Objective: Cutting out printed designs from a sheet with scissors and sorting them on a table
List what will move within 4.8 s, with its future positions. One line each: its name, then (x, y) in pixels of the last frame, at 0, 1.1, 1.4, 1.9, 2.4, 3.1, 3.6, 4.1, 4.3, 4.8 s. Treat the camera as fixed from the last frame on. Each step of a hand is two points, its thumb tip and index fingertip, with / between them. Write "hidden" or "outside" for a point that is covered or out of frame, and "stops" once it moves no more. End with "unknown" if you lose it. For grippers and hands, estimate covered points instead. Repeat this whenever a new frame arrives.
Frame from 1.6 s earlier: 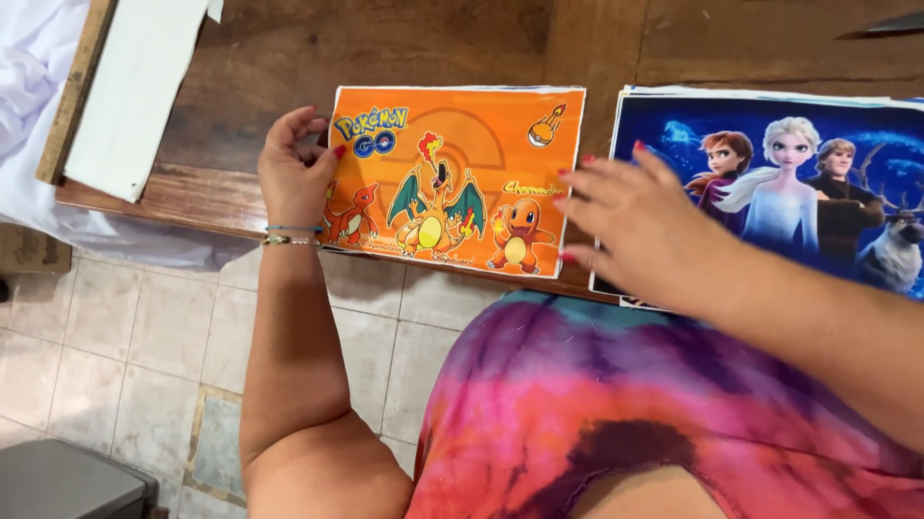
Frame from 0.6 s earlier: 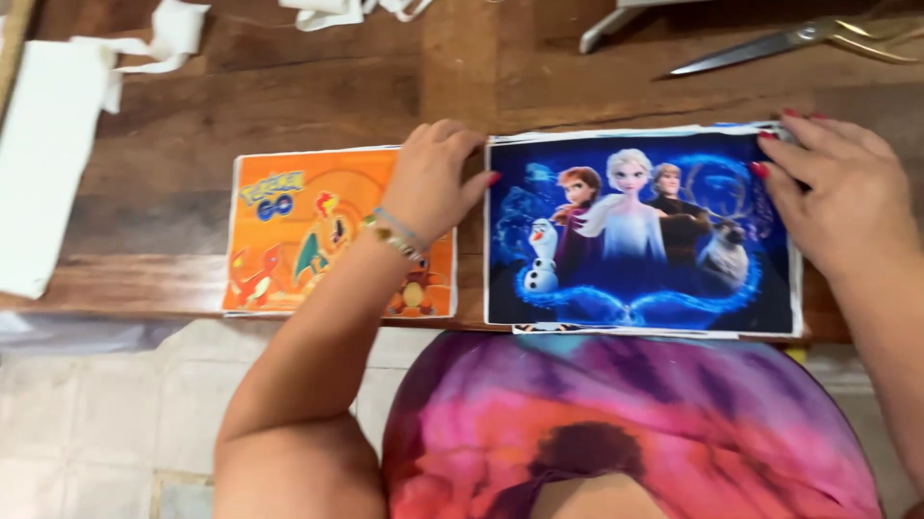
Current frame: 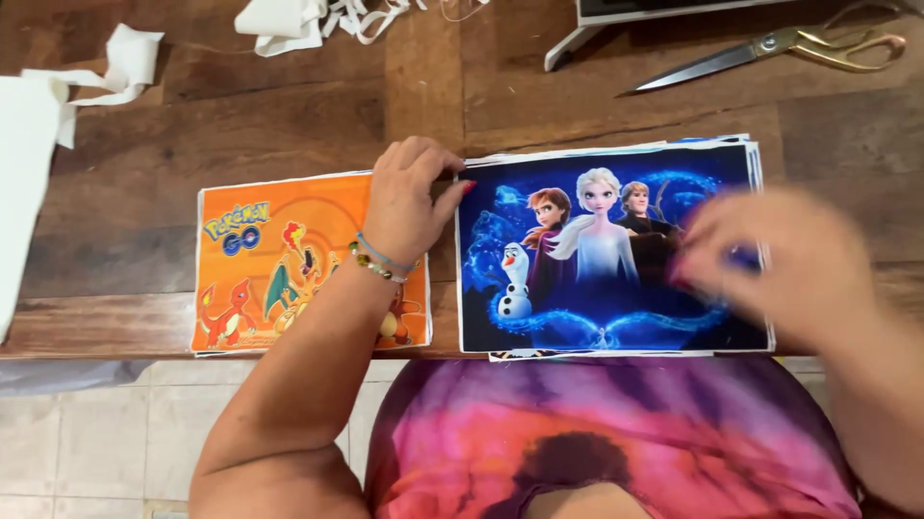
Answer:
Frozen printed fabric panel: (612, 249) (613, 258) (617, 257) (636, 245) (409, 248) (370, 236) (379, 233) (374, 226) (366, 245) (366, 245)
left hand: (469, 179)/(457, 169) (480, 189)/(470, 180) (491, 205)/(481, 178) (533, 260)/(539, 197) (341, 217)/(321, 120) (294, 225)/(276, 156) (305, 230)/(281, 160) (288, 226)/(261, 162) (320, 202)/(295, 161) (505, 165)/(492, 145)
right hand: (682, 260)/(694, 267) (739, 185)/(742, 161) (727, 203)/(783, 114) (764, 223)/(755, 200) (635, 183)/(633, 75) (517, 241)/(506, 149) (508, 248)/(501, 157) (481, 247)/(481, 166) (569, 208)/(559, 191) (734, 167)/(733, 141)

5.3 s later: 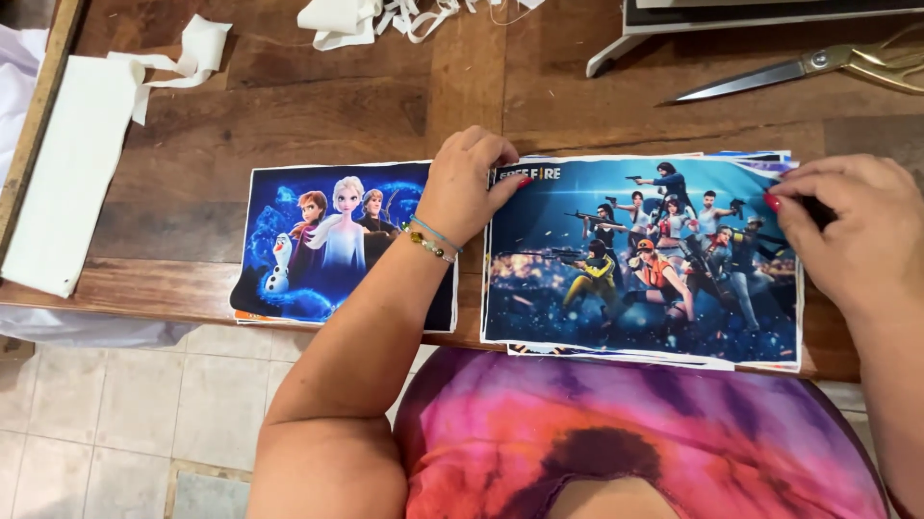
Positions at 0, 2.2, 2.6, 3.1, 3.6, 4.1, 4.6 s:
Free Fire printed fabric panel: (642, 259) (417, 231) (408, 212) (407, 211) (412, 207) (426, 209) (425, 209)
left hand: (525, 176)/(512, 165) (357, 185)/(341, 114) (351, 196)/(325, 137) (316, 233)/(306, 221) (316, 245)/(303, 239) (337, 166)/(325, 169) (326, 145)/(317, 141)
right hand: (780, 199)/(779, 188) (627, 188)/(623, 90) (551, 208)/(548, 121) (550, 206)/(549, 122) (539, 208)/(536, 126) (526, 219)/(522, 139) (516, 219)/(517, 147)

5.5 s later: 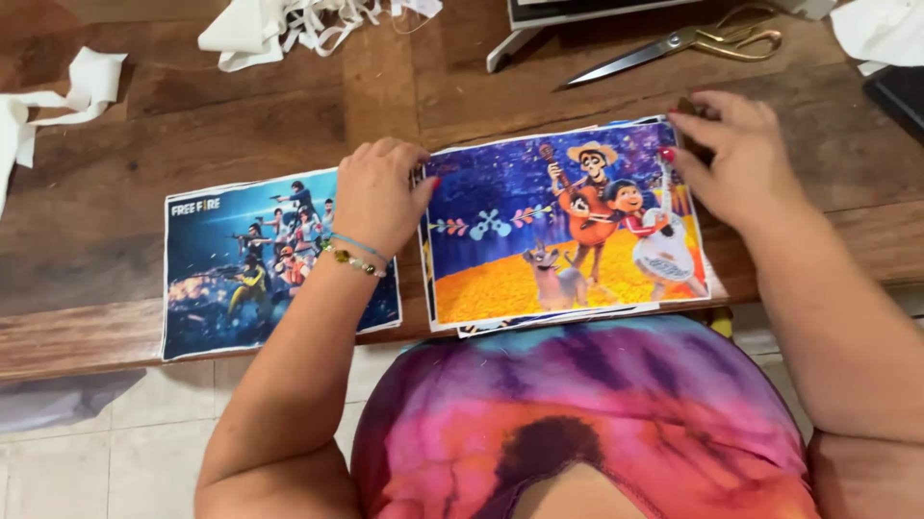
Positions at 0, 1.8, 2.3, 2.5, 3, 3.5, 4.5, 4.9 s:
Coco printed fabric panel: (566, 223) (577, 245) (594, 219) (579, 217) (336, 248) (334, 251) (318, 261) (318, 261)
Transformers printed fabric panel: hidden (579, 200) (579, 200) (579, 200) (579, 200) (579, 200) (579, 200) (581, 226)
left hand: (435, 181)/(426, 163) (456, 193)/(463, 189) (493, 239)/(496, 191) (502, 230)/(499, 167) (262, 243)/(252, 176) (268, 254)/(250, 186) (235, 270)/(214, 224) (448, 192)/(430, 176)
right hand: (674, 153)/(672, 117) (711, 179)/(705, 171) (707, 210)/(703, 160) unknown

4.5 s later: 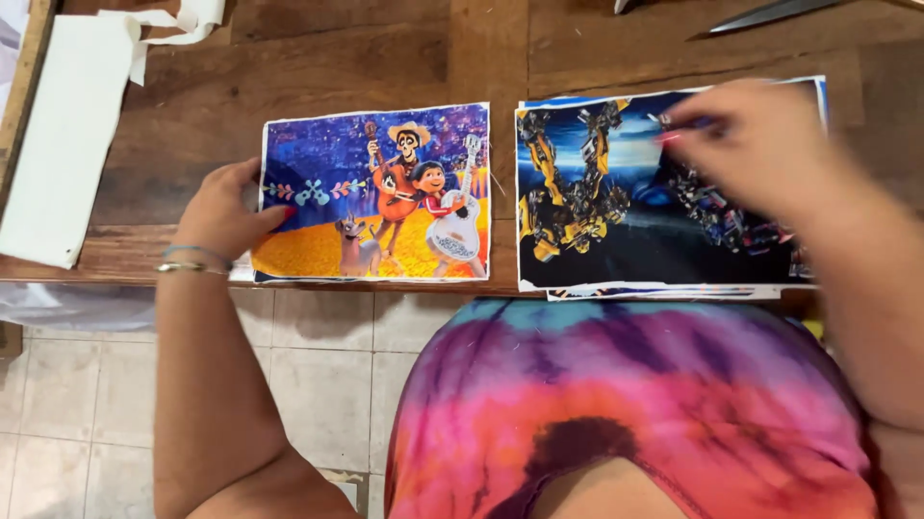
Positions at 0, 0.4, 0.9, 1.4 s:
Transformers printed fabric panel: (671, 187) (645, 202) (629, 207) (621, 209)
left hand: (285, 211)/(269, 163) (502, 152)/(486, 133) (529, 153)/(527, 105) (708, 136)/(713, 107)
right hand: (665, 139)/(668, 118) (761, 125)/(790, 91) (756, 125)/(766, 117) (726, 132)/(735, 125)

